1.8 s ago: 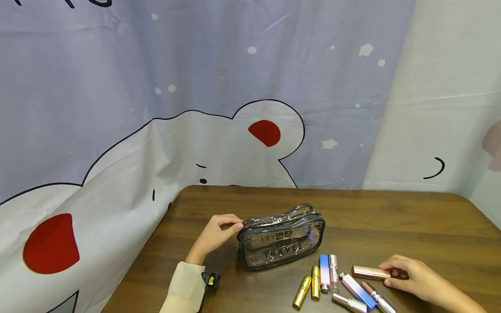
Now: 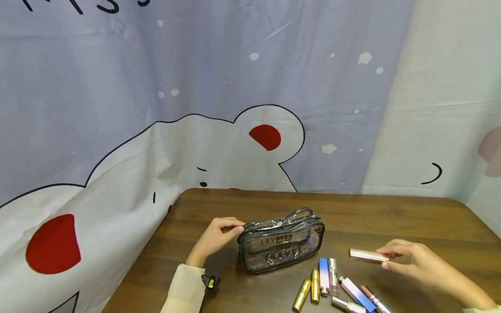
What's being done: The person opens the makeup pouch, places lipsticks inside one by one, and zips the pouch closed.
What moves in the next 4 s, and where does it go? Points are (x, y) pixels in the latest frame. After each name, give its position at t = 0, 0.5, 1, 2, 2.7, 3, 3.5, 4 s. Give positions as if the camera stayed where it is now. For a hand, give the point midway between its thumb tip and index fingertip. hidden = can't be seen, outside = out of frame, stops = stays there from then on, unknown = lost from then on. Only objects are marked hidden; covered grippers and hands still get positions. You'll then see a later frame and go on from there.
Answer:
rose-gold lipstick tube: (369, 256) (357, 240) (335, 225) (304, 215) (291, 223) (291, 226) (287, 233) (287, 234)
right hand: (376, 257) (364, 242) (343, 226) (311, 214) (298, 220) (298, 224) (296, 227) (295, 228)

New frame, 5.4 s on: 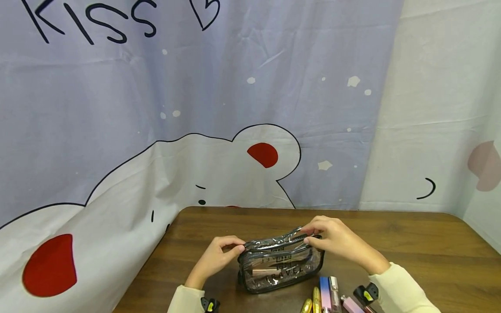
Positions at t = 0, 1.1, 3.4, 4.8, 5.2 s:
right hand: (301, 234) (347, 258) unknown

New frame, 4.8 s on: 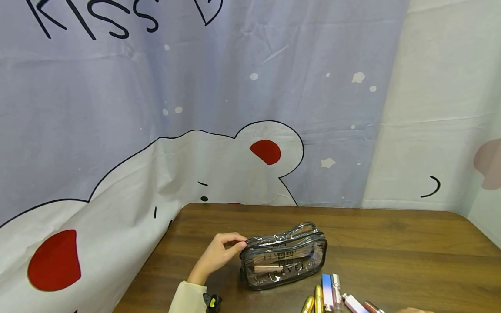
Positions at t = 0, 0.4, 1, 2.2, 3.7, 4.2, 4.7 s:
red lip gloss with silver cap: (374, 308) (376, 304) (379, 299) (354, 266) (308, 233) (294, 235) (288, 240)

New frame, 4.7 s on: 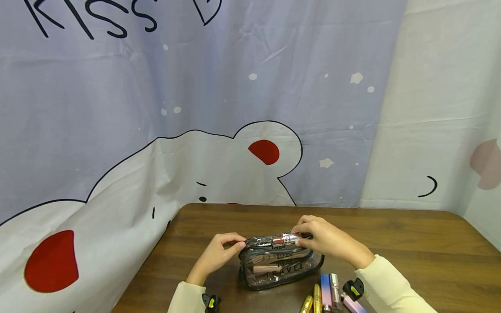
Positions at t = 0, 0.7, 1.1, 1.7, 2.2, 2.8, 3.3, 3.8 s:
red lip gloss with silver cap: (287, 240) (289, 247) (289, 246) (290, 266) stops
right hand: (292, 237) (293, 243) (294, 243) (293, 241) (293, 239) (294, 238) (301, 238) (317, 241)

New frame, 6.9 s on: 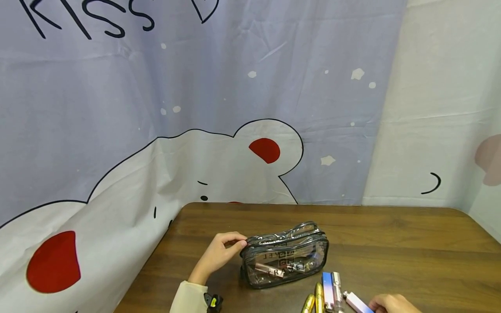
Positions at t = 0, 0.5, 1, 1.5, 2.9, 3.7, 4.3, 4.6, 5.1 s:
pink-blue gradient lipstick: (359, 303) hidden hidden hidden (342, 261) (321, 240) (306, 232) (300, 232) (294, 235)

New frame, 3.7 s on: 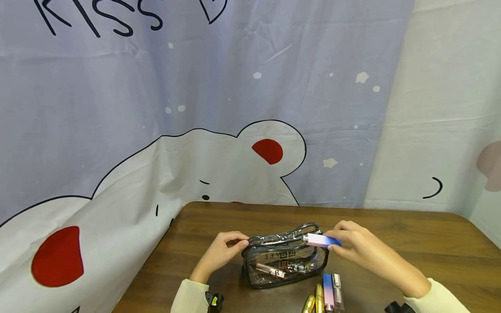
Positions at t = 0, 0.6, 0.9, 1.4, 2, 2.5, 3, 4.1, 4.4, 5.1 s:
pink-blue gradient lipstick: (323, 241) (308, 233) (302, 233) (296, 235) (294, 241) (294, 242) (292, 248) (296, 259) stops
right hand: (325, 240) (310, 233) (303, 232) (298, 234) (295, 240) (296, 241) (295, 240) (297, 237) (298, 237) (310, 243)

